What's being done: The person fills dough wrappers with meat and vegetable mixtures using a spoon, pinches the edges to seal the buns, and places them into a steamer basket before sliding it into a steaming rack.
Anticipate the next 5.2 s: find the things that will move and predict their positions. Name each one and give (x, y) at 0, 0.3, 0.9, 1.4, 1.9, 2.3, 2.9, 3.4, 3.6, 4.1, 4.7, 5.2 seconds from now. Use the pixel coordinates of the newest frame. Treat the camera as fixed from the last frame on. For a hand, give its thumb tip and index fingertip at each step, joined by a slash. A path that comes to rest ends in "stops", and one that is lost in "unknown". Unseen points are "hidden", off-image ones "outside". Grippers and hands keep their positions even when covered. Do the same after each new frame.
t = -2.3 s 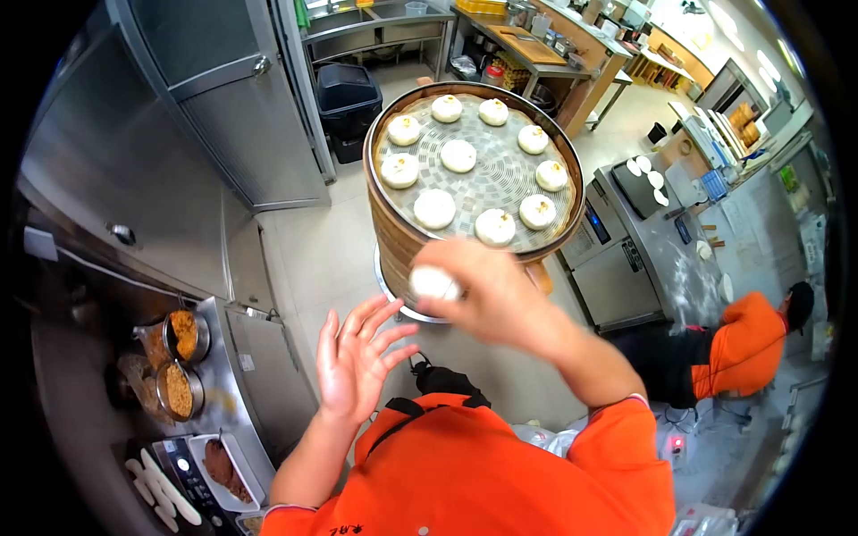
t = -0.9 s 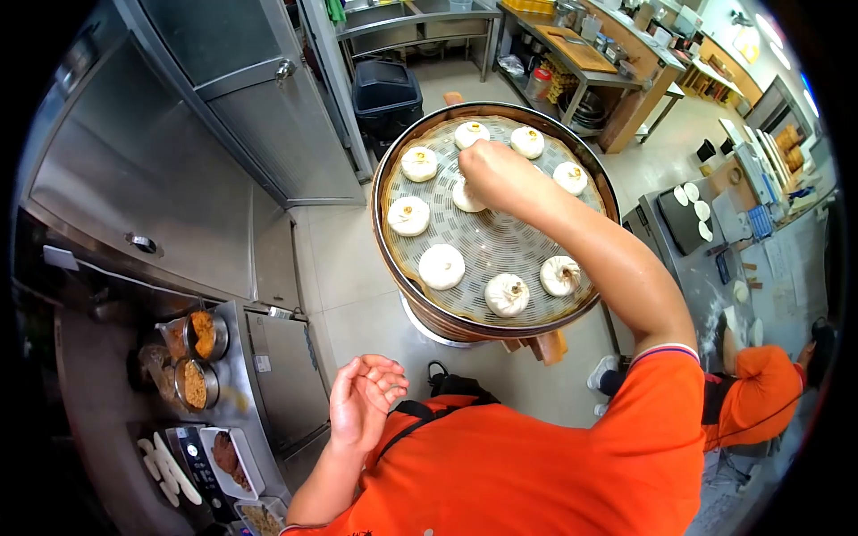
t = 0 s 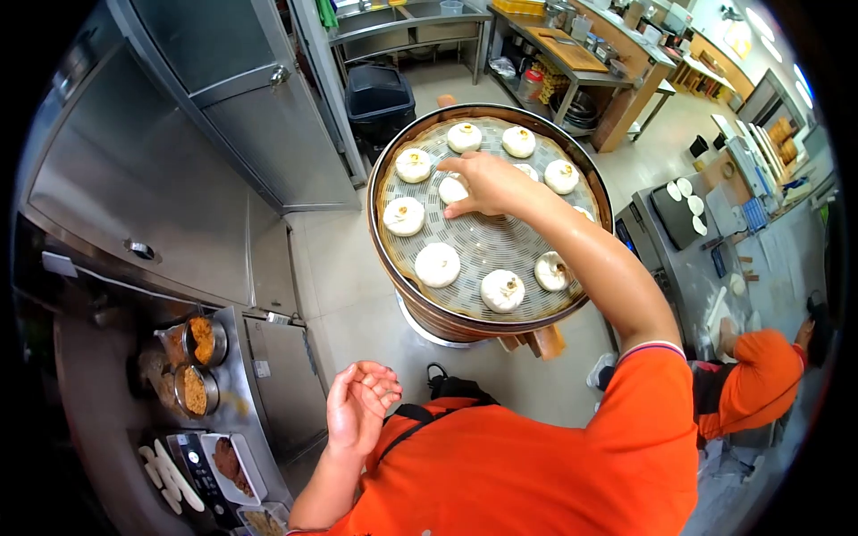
round dough wrapper: hidden hidden (174, 497) (174, 497) (175, 495) (166, 500) outside outside outside outside outside outside
left hand: (349, 362)/(378, 370) (345, 369)/(374, 373) (306, 425)/(329, 424) (202, 526)/(202, 523) (167, 500)/(174, 508) (163, 498)/(162, 504) outside outside outside outside outside outside
right hand: (454, 206)/(448, 168) (520, 183)/(509, 150) (483, 189)/(469, 160) (257, 495)/(251, 488) (228, 513)/(225, 506) (206, 494)/(205, 489) outside outside outside outside outside outside

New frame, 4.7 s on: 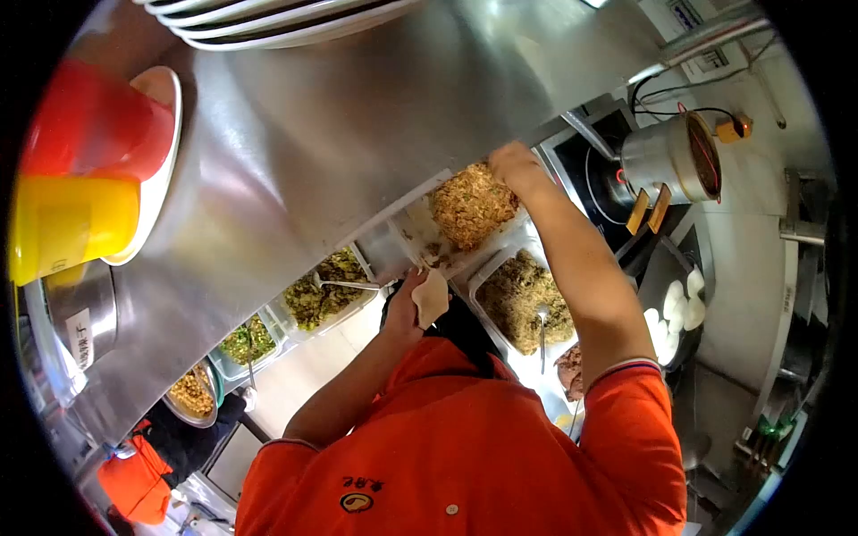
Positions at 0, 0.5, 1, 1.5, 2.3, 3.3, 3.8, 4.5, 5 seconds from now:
metal spoon: hidden hidden hidden hidden (471, 180) (491, 188) (499, 191) (518, 188) (516, 228)
right hand: (497, 154)/(497, 151) (485, 155)/(480, 152) (505, 190)/(500, 189) (509, 186)/(508, 187) (497, 199)/(493, 198) (521, 192)/(516, 187) (521, 205)/(517, 203) (538, 201)/(532, 198) (540, 234)/(534, 234)

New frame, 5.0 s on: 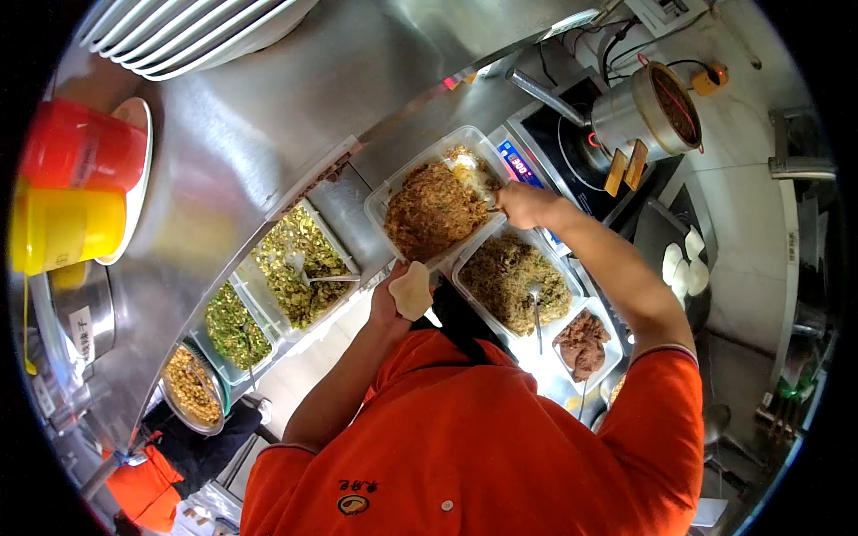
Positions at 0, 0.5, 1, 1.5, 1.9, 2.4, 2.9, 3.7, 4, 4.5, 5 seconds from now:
round dough wrapper: (412, 291) (407, 290) (414, 233) (435, 244) (434, 244) (436, 244) (425, 263) (417, 255) (415, 282) stops
metal spoon: (491, 205) (501, 206) (475, 242) (472, 256) (471, 261) (479, 258) (453, 290) (457, 286) (494, 189) (480, 172) (488, 195)
left hand: (397, 262)/(415, 263) (394, 262)/(414, 261) (407, 221)/(417, 198) (411, 220)/(441, 203) (403, 219)/(435, 201) (403, 220)/(437, 201) (398, 234)/(422, 217) (393, 233)/(420, 219) (390, 265)/(413, 253) (391, 271)/(412, 263) (392, 269)/(411, 261)
right hand: (515, 209)/(510, 210) (522, 205)/(519, 211) (506, 264)/(494, 242) (508, 289)/(500, 265) (511, 298)/(503, 274) (518, 310)/(514, 283) (503, 317)/(481, 316) (509, 301)/(487, 308) (515, 206)/(509, 199) (503, 181)/(500, 177) (506, 199)/(504, 200)

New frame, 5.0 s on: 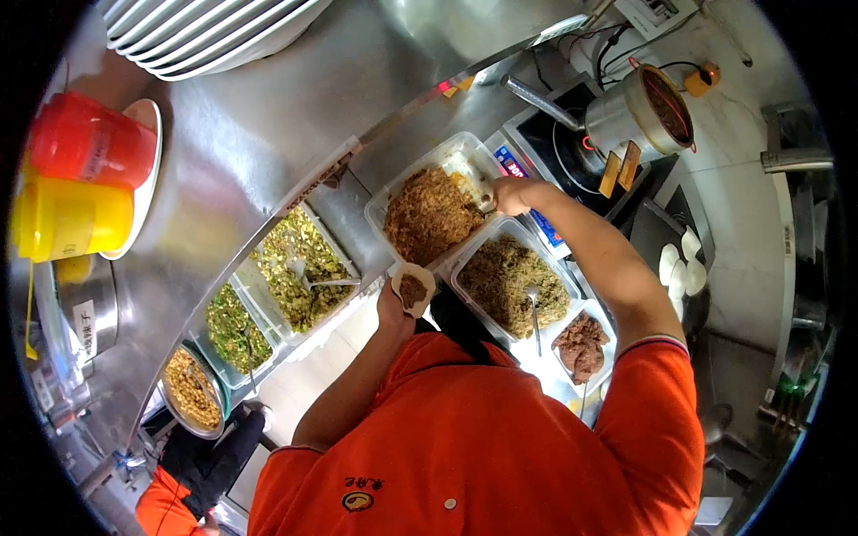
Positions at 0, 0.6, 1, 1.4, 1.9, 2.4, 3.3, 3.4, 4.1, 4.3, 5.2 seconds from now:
round dough wrapper: (413, 288) (421, 258) (439, 229) (442, 240) (429, 253) (421, 257) (399, 273) (398, 272) (397, 264) (398, 266) (422, 234)
metal spoon: (485, 200) (486, 219) (467, 241) (462, 267) (453, 288) (488, 242) (484, 209) (488, 213) (493, 215) (494, 216) (465, 247)
left hand: (392, 272)/(410, 265) (399, 244)/(420, 229) (438, 216)/(441, 193) (422, 221)/(442, 203) (411, 223)/(439, 219) (395, 237)/(418, 223) (379, 258)/(398, 242) (379, 256)/(398, 240) (379, 248)/(400, 234) (378, 246)/(400, 233) (438, 229)/(434, 205)
right hand: (503, 203)/(501, 204) (516, 230)/(504, 232) (499, 276)/(494, 254) (492, 295)/(475, 291) (492, 303)/(473, 310) (521, 268)/(502, 269) (499, 206)/(498, 203) (505, 208)/(506, 204) (494, 204)/(493, 199) (511, 215)/(515, 214) (501, 285)/(494, 262)

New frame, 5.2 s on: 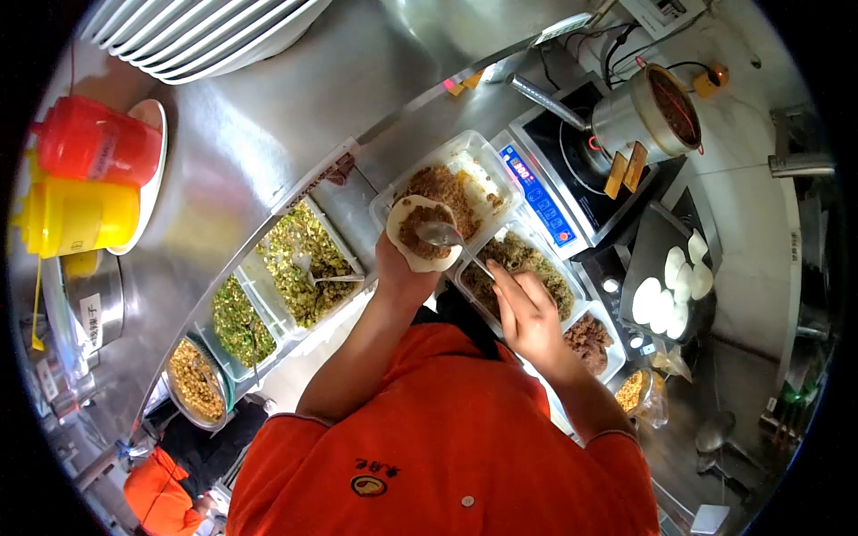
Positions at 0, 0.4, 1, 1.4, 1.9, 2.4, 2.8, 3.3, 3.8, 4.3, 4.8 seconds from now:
round dough wrapper: (424, 233) (422, 244) (414, 257) (414, 268) (424, 270) (426, 292) (424, 307) (421, 315) (416, 314) stops
metal spoon: (463, 247) (451, 277) (494, 213) (492, 203) (500, 194) stops
left hand: (439, 228)/(436, 204) (395, 218)/(427, 207) (392, 239)/(409, 225) (388, 250)/(411, 234) (399, 249)/(429, 236) (408, 267)/(433, 262) (413, 276)/(431, 277) (410, 282)/(433, 287) (406, 279)/(432, 284) stops
right hand: (501, 285)/(494, 262) (494, 297)/(475, 302) (521, 235)/(510, 226) (516, 211)/(509, 199) (456, 266)/(455, 256) (451, 282)/(451, 270) (452, 296)/(452, 288) (447, 302)/(446, 292) (444, 303)/(440, 286) (444, 315)/(434, 299) (436, 304)/(429, 294)

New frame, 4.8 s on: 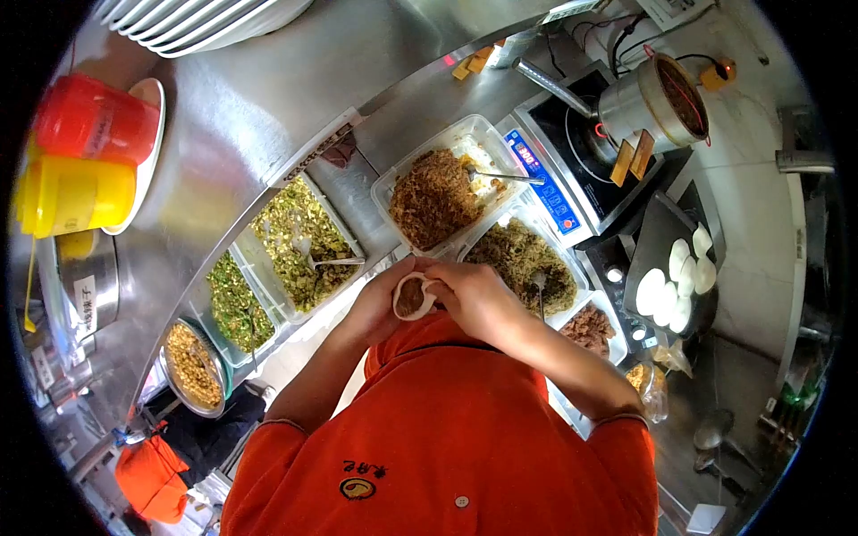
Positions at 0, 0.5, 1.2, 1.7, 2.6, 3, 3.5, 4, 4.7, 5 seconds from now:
round dough wrapper: (413, 296) (409, 294) (409, 275) (412, 274) (408, 291) (412, 295) (415, 294) (423, 297) (475, 310) (511, 321)
left hand: (406, 257)/(432, 268) (407, 255)/(428, 268) (408, 270)/(416, 242) (405, 277)/(417, 241) (389, 250)/(421, 264) (393, 247)/(423, 268) (393, 249)/(423, 266) (408, 253)/(433, 265) (472, 265)/(491, 293) (510, 278)/(526, 305)
right hand: (438, 287)/(431, 276) (439, 294)/(430, 276) (431, 281)/(429, 270) (435, 283)/(433, 270) (432, 295)/(433, 284) (434, 294)/(430, 280) (438, 292)/(430, 276) (443, 302)/(441, 288) (492, 327)/(493, 312) (530, 341)/(530, 326)

